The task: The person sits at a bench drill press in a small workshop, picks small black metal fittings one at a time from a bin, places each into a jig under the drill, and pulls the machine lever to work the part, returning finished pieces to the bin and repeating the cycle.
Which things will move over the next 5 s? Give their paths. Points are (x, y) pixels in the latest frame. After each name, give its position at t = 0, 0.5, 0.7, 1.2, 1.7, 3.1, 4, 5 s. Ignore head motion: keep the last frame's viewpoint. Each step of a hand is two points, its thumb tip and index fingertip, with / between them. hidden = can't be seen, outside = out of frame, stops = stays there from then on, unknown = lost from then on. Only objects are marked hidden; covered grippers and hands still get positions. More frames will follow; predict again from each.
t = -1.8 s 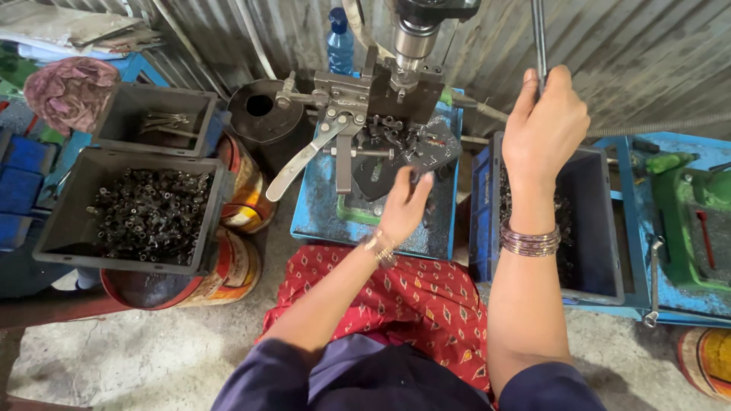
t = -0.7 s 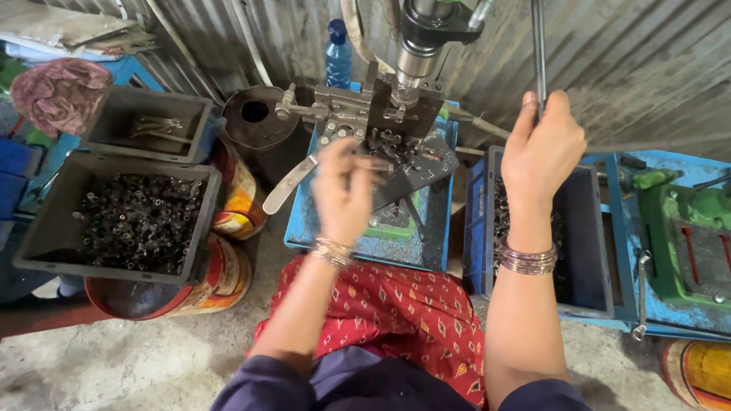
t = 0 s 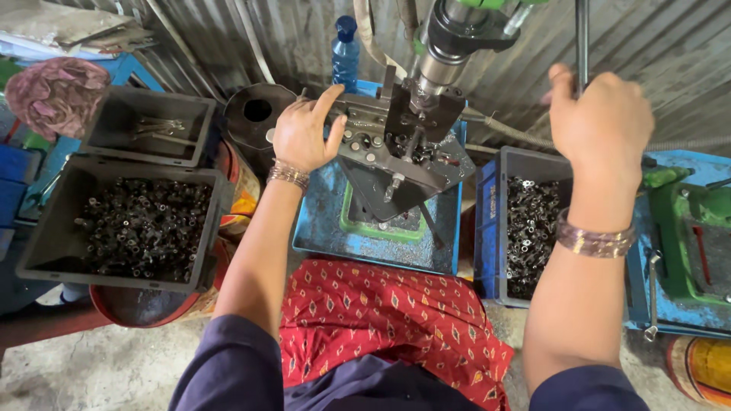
steel drill press feed lever: (581, 57) (564, 22) (565, 24) (565, 25) (567, 24) (565, 27) hidden (559, 61)
toggle clamp with flat silver handle: (306, 139) (305, 140) (305, 141) (304, 140) (304, 141) (304, 142) (304, 144) (306, 185)
left hand: (343, 119)/(340, 86) (342, 118)/(339, 83) (342, 118)/(339, 84) (342, 118)/(338, 84) (342, 120)/(338, 85) (340, 117)/(334, 85) (337, 119)/(333, 87) (403, 108)/(421, 106)
right hand: (558, 68)/(561, 102) (554, 25)/(544, 56) (559, 27)/(554, 45) (561, 30)/(557, 39) (562, 29)/(560, 34) (564, 25)/(563, 26) unknown

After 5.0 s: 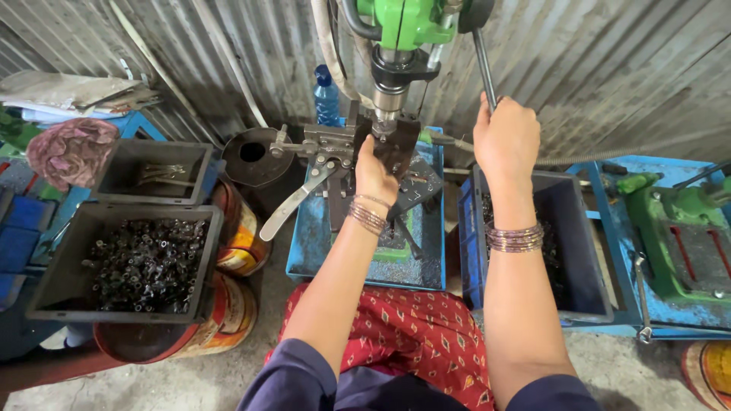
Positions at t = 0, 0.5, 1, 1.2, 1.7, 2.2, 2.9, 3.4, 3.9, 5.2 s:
steel drill press feed lever: (488, 85) (484, 83) (481, 83) (480, 82) (481, 81) (484, 82) (486, 81) (488, 82) (491, 81) (494, 61)
toggle clamp with flat silver handle: (290, 205) (290, 205) (290, 205) (290, 205) (290, 205) (290, 205) (290, 205) (290, 205) (287, 167) (286, 171)
small black metal fitting: hidden hidden hidden hidden (407, 169) (369, 160) (376, 143) (382, 142) stops
left hand: (372, 134)/(388, 132) (411, 195)/(411, 177) (411, 187)/(417, 174) (425, 192)/(398, 172) (421, 175)/(407, 163) (374, 145)/(365, 148) (372, 136)/(364, 138) (316, 180)/(301, 168) (265, 117)/(253, 106) (273, 121)/(269, 117)
right hand: (485, 95)/(492, 117) (481, 96)/(488, 115) (478, 96)/(485, 115) (479, 96)/(485, 115) (479, 95)/(485, 113) (480, 96)/(486, 116) (481, 94)/(489, 117) (482, 94)/(489, 118) (487, 93)/(491, 112) (491, 70)/(495, 59)

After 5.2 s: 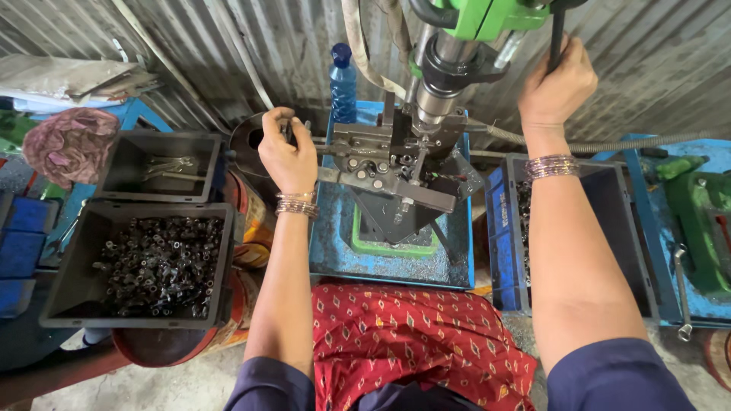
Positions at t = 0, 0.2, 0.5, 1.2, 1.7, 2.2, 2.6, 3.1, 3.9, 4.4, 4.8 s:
steel drill press feed lever: (556, 40) (558, 39) (560, 40) (557, 40) (557, 36) (554, 36) (555, 35) (555, 24) (560, 68) (563, 65) (573, 71)
toggle clamp with flat silver handle: (308, 172) (309, 172) (309, 173) (309, 173) (307, 173) (307, 172) (309, 172) (307, 168) (312, 212) stops
small black metal fitting: (424, 143) (424, 143) (424, 143) (424, 143) (424, 143) (424, 143) (424, 143) (424, 143) (420, 170) (430, 245) hidden
left hand: (294, 119)/(289, 114) (295, 119)/(291, 115) (294, 119)/(289, 114) (297, 118)/(291, 115) (297, 119)/(291, 115) (296, 119)/(289, 114) (296, 119)/(290, 115) (294, 119)/(289, 116) (400, 163)/(394, 143) (417, 245)/(422, 221) (222, 243)/(177, 233)
right hand: (552, 52)/(557, 38) (552, 52)/(560, 35) (554, 47)/(560, 34) (555, 42)/(561, 33) (552, 42)/(559, 36) (557, 34)/(558, 30) (556, 32)/(559, 23) (550, 8)/outside (555, 87)/(559, 110) (556, 87)/(564, 110) (569, 89)/(573, 104)

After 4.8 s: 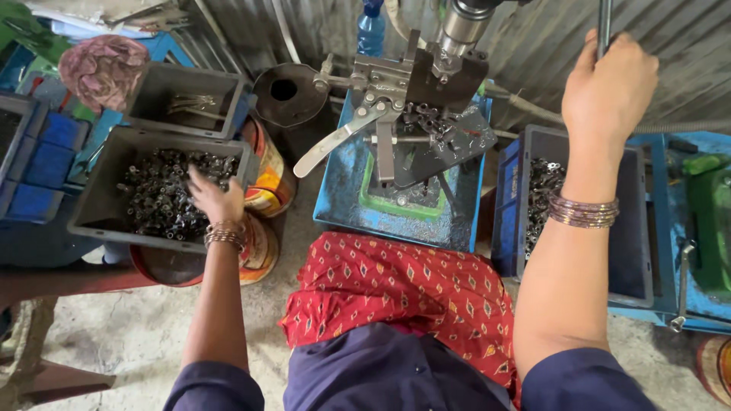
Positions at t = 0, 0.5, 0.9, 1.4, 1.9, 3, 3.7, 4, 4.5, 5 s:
steel drill press feed lever: (604, 21) (597, 16) (591, 12) (589, 11) (592, 11) outside stops
toggle clamp with flat silver handle: (327, 144) (327, 144) (327, 144) (327, 144) (327, 144) (327, 104) stops
small black metal fitting: hidden hidden (430, 137) (427, 100) (440, 83) stops
left hand: (237, 170)/(196, 154) (444, 166)/(444, 141) (449, 159)/(453, 143) (433, 91)/(425, 82) (454, 132)/(446, 109) (354, 90)/(348, 74) (352, 89)/(348, 74) stops
right hand: (597, 39)/(599, 57) (587, 31)/(588, 58) (582, 33)/(584, 62) (580, 34)/(581, 62) (583, 34)/(585, 65) (589, 1)/(594, 8) outside/(596, 8) outside/(595, 6) stops

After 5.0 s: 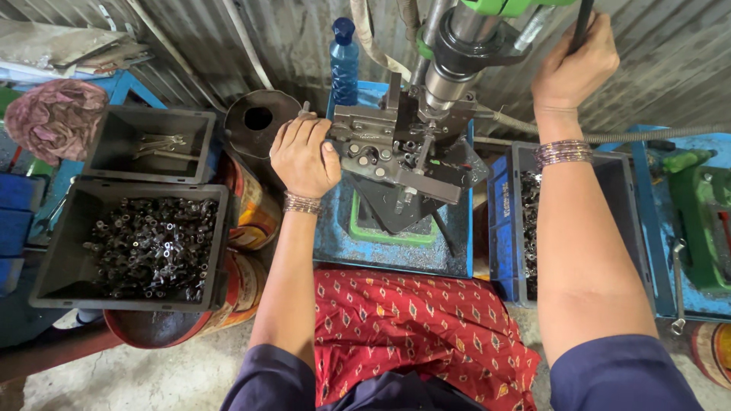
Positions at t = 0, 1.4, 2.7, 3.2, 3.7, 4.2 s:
steel drill press feed lever: (583, 22) (579, 17) (581, 51) (577, 49) stops
toggle clamp with flat silver handle: (307, 153) (307, 153) (313, 199) stops
small black metal fitting: (431, 128) (431, 128) (417, 134) (468, 191) hidden hidden
left hand: (331, 141)/(329, 121) (330, 141)/(328, 121) (401, 122)/(426, 111) (472, 200)/(472, 183) (435, 181)/(421, 171) (449, 145)/(447, 141)
right hand: (576, 27)/(580, 31) (582, 9)/(580, 22) (575, 77)/(578, 101) stops

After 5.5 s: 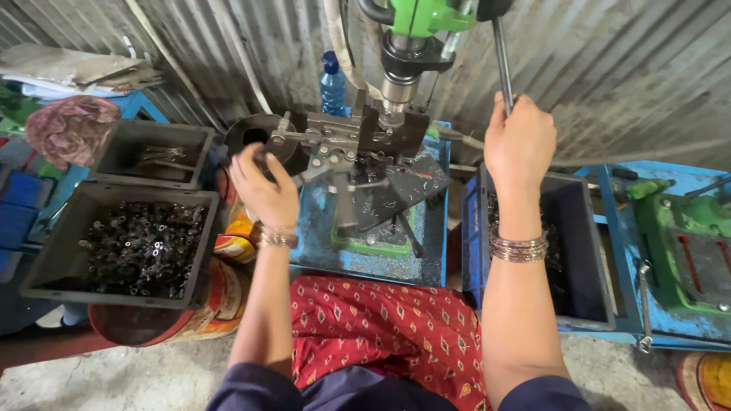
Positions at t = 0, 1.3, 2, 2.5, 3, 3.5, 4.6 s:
steel drill press feed lever: (504, 75) (505, 56) (505, 56) (505, 56) (505, 54) (509, 55) (510, 44)
toggle clamp with flat silver handle: (283, 186) (288, 162) stops
left hand: (276, 154)/(265, 144) (293, 112)/(279, 108) stops
right hand: (499, 93)/(505, 116) (504, 60)/(507, 72) (504, 58)/(506, 63) (506, 54)/(505, 58) (506, 51)/(506, 56) (508, 57)/(510, 55) (507, 37)/(507, 28)

